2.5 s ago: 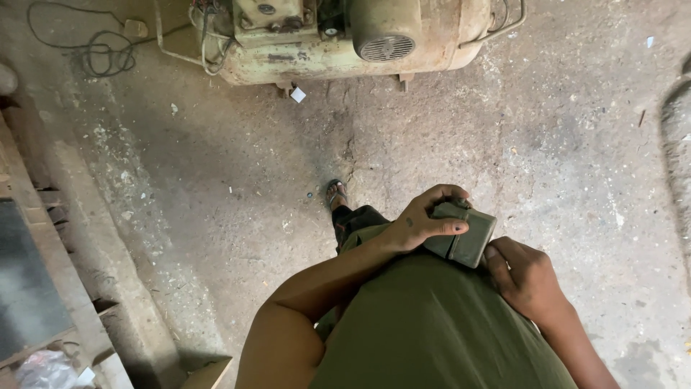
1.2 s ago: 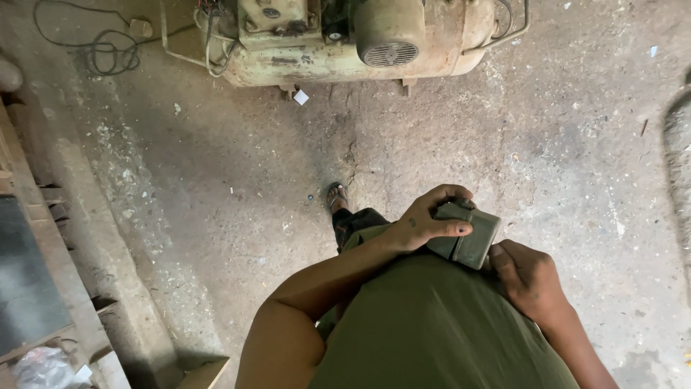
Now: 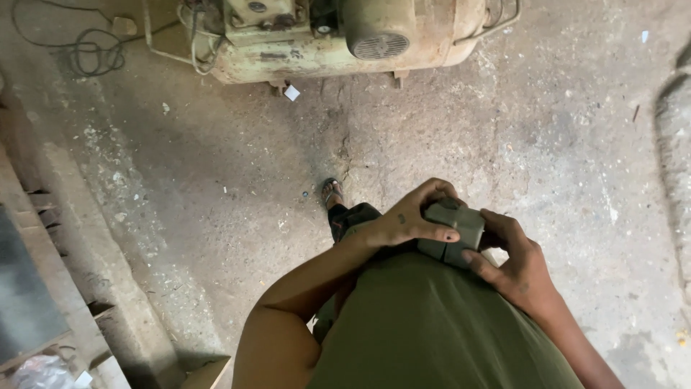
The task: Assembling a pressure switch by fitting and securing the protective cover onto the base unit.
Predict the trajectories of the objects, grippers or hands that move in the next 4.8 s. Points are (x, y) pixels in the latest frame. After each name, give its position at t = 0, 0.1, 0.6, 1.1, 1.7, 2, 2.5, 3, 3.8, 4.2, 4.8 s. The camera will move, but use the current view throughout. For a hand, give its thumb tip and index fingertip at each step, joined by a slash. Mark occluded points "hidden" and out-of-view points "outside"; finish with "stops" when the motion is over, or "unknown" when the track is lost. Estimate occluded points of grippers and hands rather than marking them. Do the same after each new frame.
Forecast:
left hand: (454, 237)/(458, 199) (455, 244)/(462, 197) (459, 219)/(459, 202) (457, 218)/(465, 205) (460, 223)/(468, 210) stops
right hand: (466, 256)/(485, 211) (461, 258)/(482, 210) (474, 238)/(487, 201) (486, 241)/(484, 237) (488, 241)/(495, 256) (489, 241)/(492, 256) (485, 247)/(486, 254) (488, 248)/(486, 248) (484, 242)/(489, 257) stops

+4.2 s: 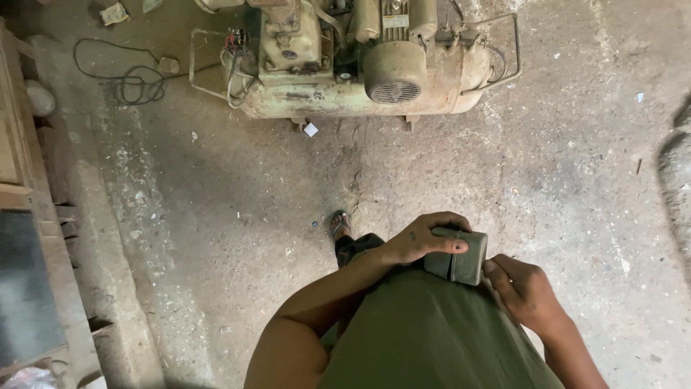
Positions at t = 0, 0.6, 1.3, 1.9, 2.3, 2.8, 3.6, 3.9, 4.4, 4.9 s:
left hand: (464, 246)/(471, 235) (465, 244)/(473, 235) (461, 246)/(470, 236) (461, 246)/(469, 235) (460, 244)/(468, 233) (463, 232)/(472, 218) (464, 259)/(479, 229) (461, 259)/(476, 236) stops

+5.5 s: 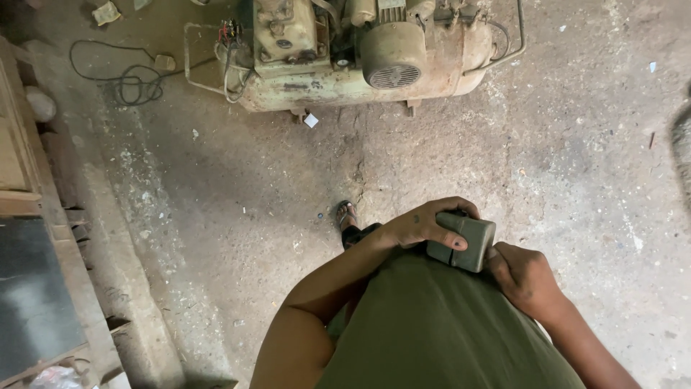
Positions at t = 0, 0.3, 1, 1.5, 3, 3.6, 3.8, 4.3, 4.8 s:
left hand: (464, 245)/(478, 223) (466, 244)/(480, 222) (469, 239)/(484, 214) (470, 225)/(484, 206) (472, 224)/(486, 223) (469, 239)/(484, 227) (471, 238)/(483, 225) (470, 232)/(485, 220) (471, 229)/(485, 215)
right hand: (492, 256)/(502, 276) (492, 259)/(497, 269) (492, 261)/(495, 263) (489, 249)/(496, 265) (489, 268)/(491, 269) (487, 270)/(487, 278) (486, 269)/(487, 270) (489, 267)/(489, 261) (490, 258)/(491, 268)

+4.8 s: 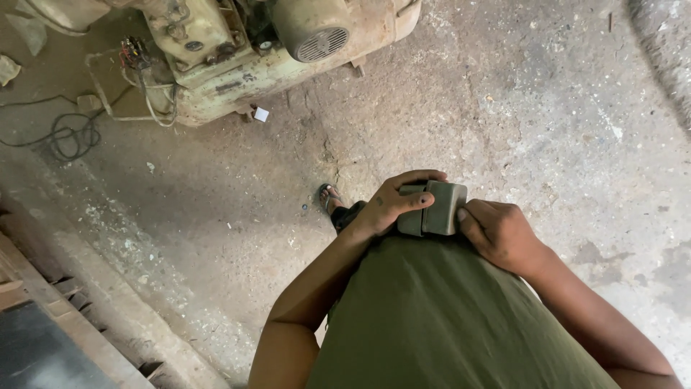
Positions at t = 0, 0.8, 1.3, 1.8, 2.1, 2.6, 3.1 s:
grey switch cover: (445, 207) (479, 192) (476, 197) (501, 184) (516, 183) (471, 227) (464, 234)
grey switch base housing: (410, 211) (434, 201) (438, 205) (433, 206) (421, 208) (423, 195) (421, 200)
black switch mechanism: hidden (455, 187) (459, 193) (464, 198) (449, 206) (448, 189) (450, 195)
left hand: (430, 199)/(444, 175) (438, 211)/(448, 167) (450, 212)/(446, 162) (443, 212)/(454, 163) (410, 209)/(451, 169) (432, 215)/(439, 165) (433, 208)/(434, 167)
right hand: (461, 217)/(466, 224) (500, 205)/(493, 187) (491, 214)/(493, 189) (542, 180)/(490, 162) (567, 203)/(529, 142) (455, 215)/(459, 195) (469, 205)/(465, 212)

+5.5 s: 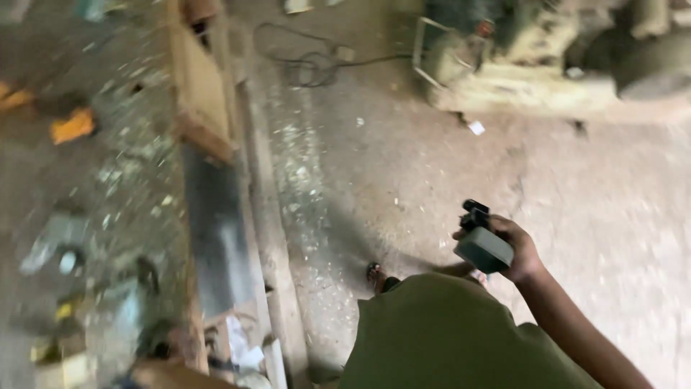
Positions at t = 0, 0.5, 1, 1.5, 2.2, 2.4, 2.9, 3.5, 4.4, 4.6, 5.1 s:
grey switch cover: (484, 250) (519, 302) (622, 380) outside outside outside outside outside outside outside outside
black switch mechanism: (474, 215) (516, 267) (590, 309) outside outside outside outside outside outside outside outside
left hand: (182, 329)/(164, 345) (321, 245)/(313, 228) (612, 320)/(588, 293) outside outside outside outside outside outside outside outside
right hand: (491, 221)/(474, 212) (526, 268)/(522, 280) (642, 373)/(614, 357) outside outside outside outside outside outside outside outside

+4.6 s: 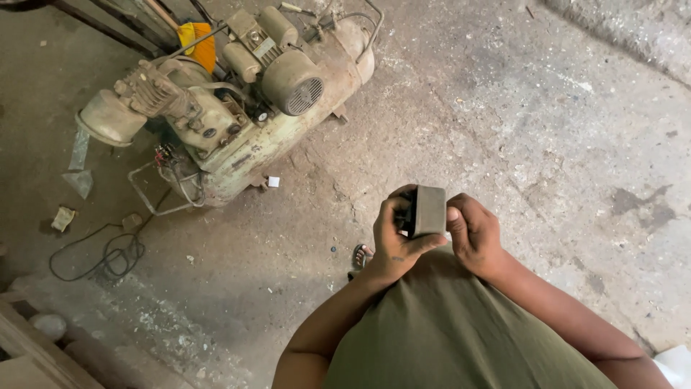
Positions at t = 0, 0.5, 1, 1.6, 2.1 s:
grey switch cover: (430, 211) (437, 213) (439, 212) (450, 210) (438, 211)
black switch mechanism: (407, 214) (414, 219) (419, 223) (431, 220) (426, 223)
left hand: (445, 238)/(411, 206) (459, 240)/(418, 210) (461, 238)/(420, 211) (475, 234)/(435, 209) (461, 229)/(427, 217)
right hand: (451, 208)/(443, 214) (460, 211)/(449, 220) (471, 211)/(459, 214) (480, 205)/(469, 219) (461, 207)/(455, 215)

